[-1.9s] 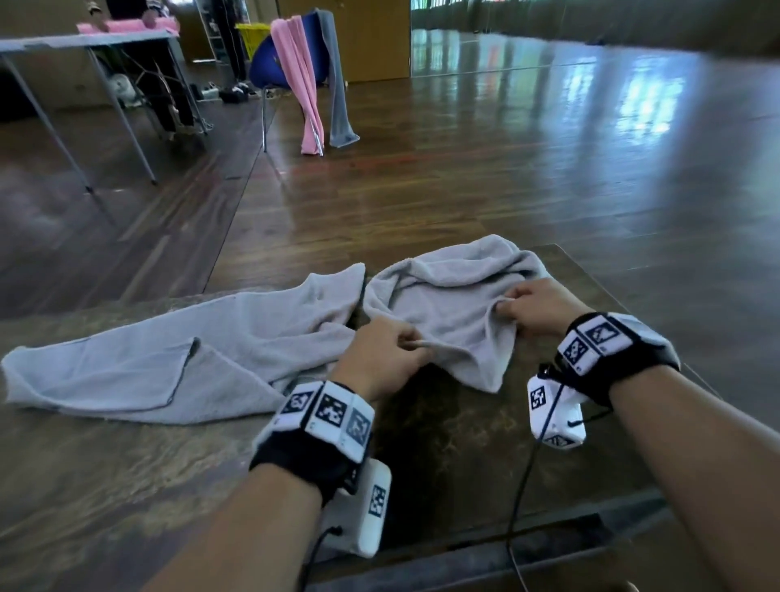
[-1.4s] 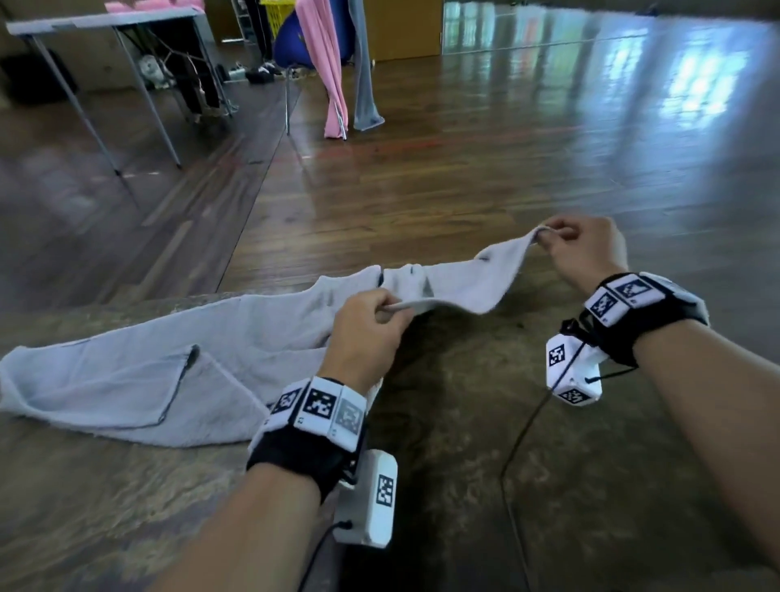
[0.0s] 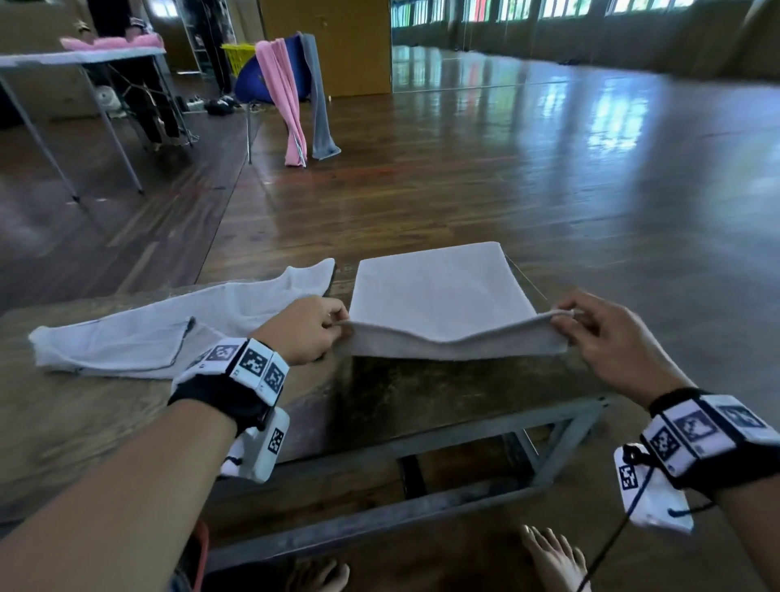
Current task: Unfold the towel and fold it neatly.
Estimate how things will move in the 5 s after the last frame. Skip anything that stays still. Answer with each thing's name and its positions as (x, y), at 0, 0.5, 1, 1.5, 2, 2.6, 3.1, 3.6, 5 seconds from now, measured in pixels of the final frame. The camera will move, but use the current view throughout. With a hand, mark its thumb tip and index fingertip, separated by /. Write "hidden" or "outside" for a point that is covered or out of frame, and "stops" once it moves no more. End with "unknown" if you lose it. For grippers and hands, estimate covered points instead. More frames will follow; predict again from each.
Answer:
light grey striped towel: (445, 308) (428, 299) (430, 326) (432, 330) (431, 335) (425, 346) (425, 372) (426, 374) (424, 380)
left hand: (344, 325)/(346, 331) (316, 305)/(312, 319) (329, 334)/(320, 349) (354, 369)/(336, 365) (346, 353)/(345, 360) (356, 348)/(332, 355) (342, 378)/(331, 384) (336, 346)/(335, 348) (352, 320)/(347, 324)
right hand: (553, 314)/(555, 318) (532, 288)/(529, 295) (524, 310)/(528, 323) (512, 355)/(524, 368) (517, 342)/(509, 355) (501, 343)/(511, 338) (512, 352)/(542, 359) (506, 316)/(510, 326) (473, 310)/(478, 319)

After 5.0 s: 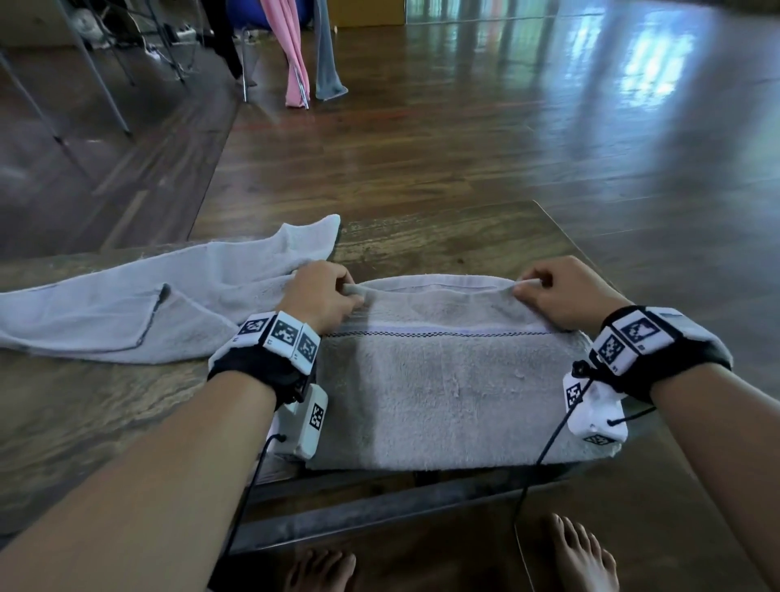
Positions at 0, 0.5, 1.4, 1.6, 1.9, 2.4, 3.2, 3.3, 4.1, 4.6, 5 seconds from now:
light grey striped towel: (448, 372) (457, 385) (459, 404) (455, 406) (456, 404) (457, 411) (549, 140) (538, 165) (473, 368) (460, 358) (471, 354)
left hand: (361, 296)/(354, 300) (326, 323)/(328, 329) (316, 337)/(320, 343) (315, 345)/(321, 342) (312, 335)/(326, 326) (320, 330)/(328, 340) (302, 70)/(313, 77) (302, 128)/(314, 137) (328, 382)/(337, 385) (353, 295)/(334, 324) (361, 279)/(369, 290)
right hand: (512, 287)/(518, 299) (556, 285)/(561, 280) (578, 311)/(580, 308) (575, 313)/(570, 311) (582, 313)/(569, 317) (586, 328)/(584, 345) outside (728, 155)/(731, 149) (591, 344)/(594, 372) (509, 333)/(498, 319) (412, 347)/(395, 314)

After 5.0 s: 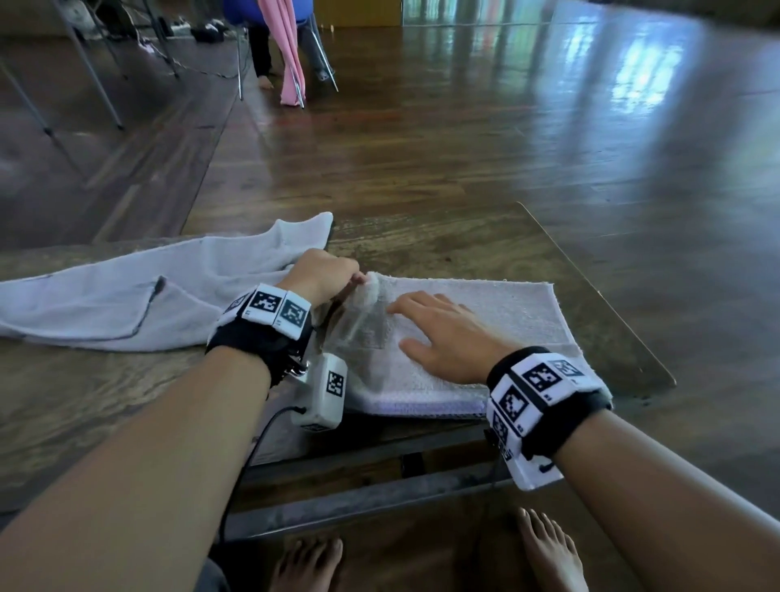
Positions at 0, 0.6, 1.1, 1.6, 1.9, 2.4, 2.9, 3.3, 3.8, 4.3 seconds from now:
light grey striped towel: (457, 345) (454, 341) (456, 340) (452, 341) (436, 347) (453, 350) (458, 355) (469, 363) (453, 424) (452, 434)
left hand: (353, 273)/(361, 284) (361, 302)/(373, 288) (329, 262)/(339, 264) (321, 285)/(324, 279) (346, 303)/(355, 298) (361, 364)/(339, 358) (357, 365)/(330, 363) (343, 358)/(346, 362) (342, 388)/(330, 384) (338, 408)/(335, 393)
right hand: (401, 338)/(385, 307) (382, 336)/(372, 306) (385, 335)/(368, 312) (383, 335)/(374, 313) (440, 332)/(436, 313) (557, 360)/(565, 357) (564, 358)/(582, 363) (606, 329)/(604, 328) (571, 368)/(577, 375) (568, 400)/(582, 398)

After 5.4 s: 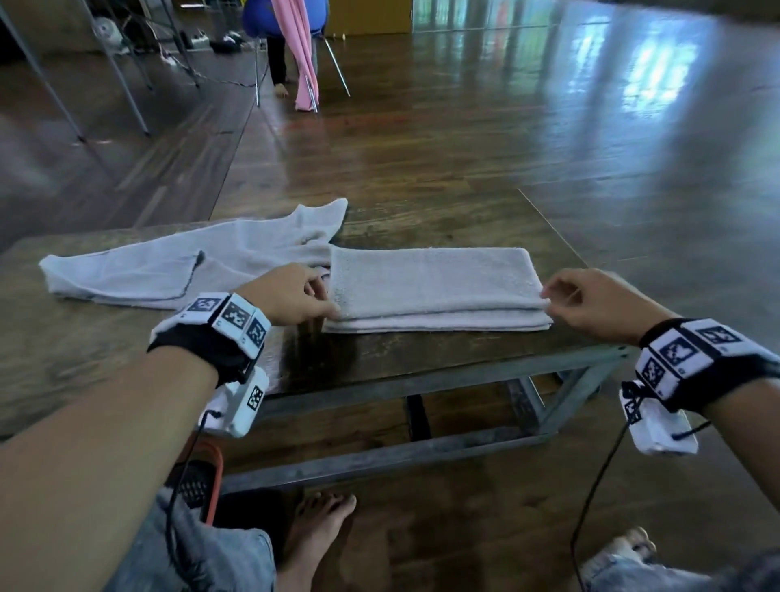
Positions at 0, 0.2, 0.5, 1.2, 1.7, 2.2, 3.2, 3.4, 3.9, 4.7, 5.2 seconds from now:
light grey striped towel: (436, 288) (436, 289) (435, 289) (438, 289) (439, 288) (432, 293) (439, 310) (439, 310) (435, 312) (443, 312) (420, 312)
left hand: (339, 314)/(323, 307) (345, 305)/(311, 316) (339, 302)/(327, 303) (342, 314)/(326, 305) (342, 309)/(330, 306) (315, 319)/(312, 317) (429, 330)/(414, 289) (433, 334)/(419, 287) (417, 343)/(386, 277) (408, 362)/(379, 281) (387, 299)/(362, 292)
right hand: (542, 309)/(542, 303) (537, 298)/(555, 315) (538, 291)/(551, 308) (538, 287)/(550, 285) (537, 295)/(550, 288) (543, 317)/(556, 306) (424, 320)/(421, 284) (421, 321)/(426, 281) (426, 322)/(439, 275) (473, 317)/(513, 275) (441, 311)/(451, 286)

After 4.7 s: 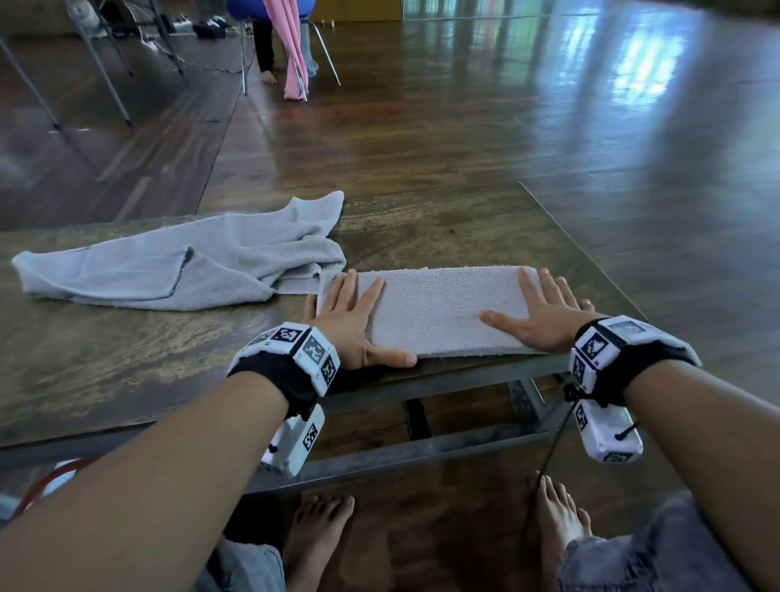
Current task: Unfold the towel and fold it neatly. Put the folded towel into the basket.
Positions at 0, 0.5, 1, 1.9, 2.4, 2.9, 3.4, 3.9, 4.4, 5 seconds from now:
light grey striped towel: (448, 311) (424, 313) (441, 275) (423, 317) (417, 310) (412, 313) (405, 312) (384, 248) outside outside
left hand: (414, 364)/(381, 279) (390, 298)/(362, 290) (390, 272)/(407, 268) (393, 284)/(367, 300) (376, 273)/(361, 289) (362, 264)/(354, 268) (368, 281)/(349, 289) (375, 221)/(345, 212) outside outside
right hand: (480, 316)/(519, 272) (447, 310)/(456, 283) (485, 292)/(467, 276) (459, 299)/(462, 307) (446, 271)/(451, 277) (439, 281)/(427, 264) (436, 293)/(463, 305) (405, 236)/(427, 289) outside outside

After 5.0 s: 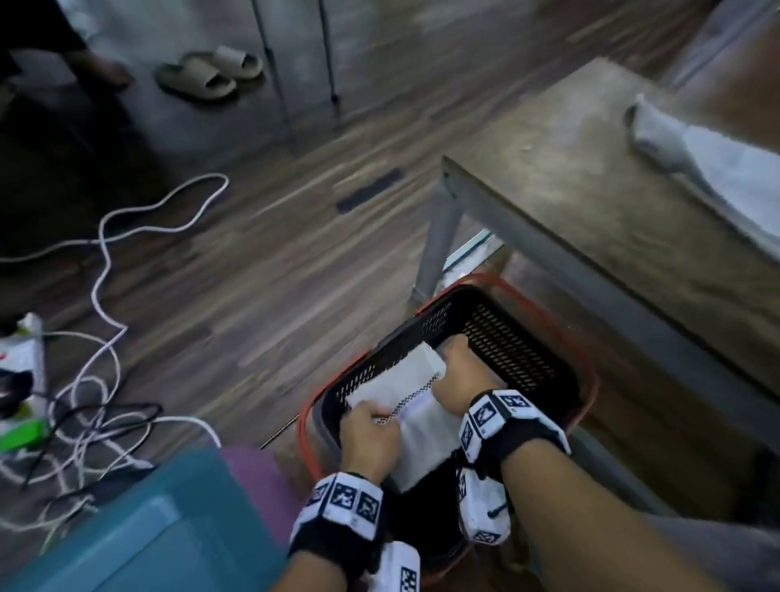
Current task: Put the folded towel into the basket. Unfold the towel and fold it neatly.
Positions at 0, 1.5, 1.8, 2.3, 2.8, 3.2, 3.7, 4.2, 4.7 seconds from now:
light grey striped towel: (412, 409) (501, 394) (501, 394) (501, 394) hidden hidden hidden hidden hidden
light grey striped towel: (725, 177) outside outside outside hidden hidden outside outside outside
left hand: (392, 423)/(391, 412) (762, 240)/(749, 229) (743, 224)/(749, 207) outside unknown
right hand: (440, 377)/(459, 344) outside outside outside unknown

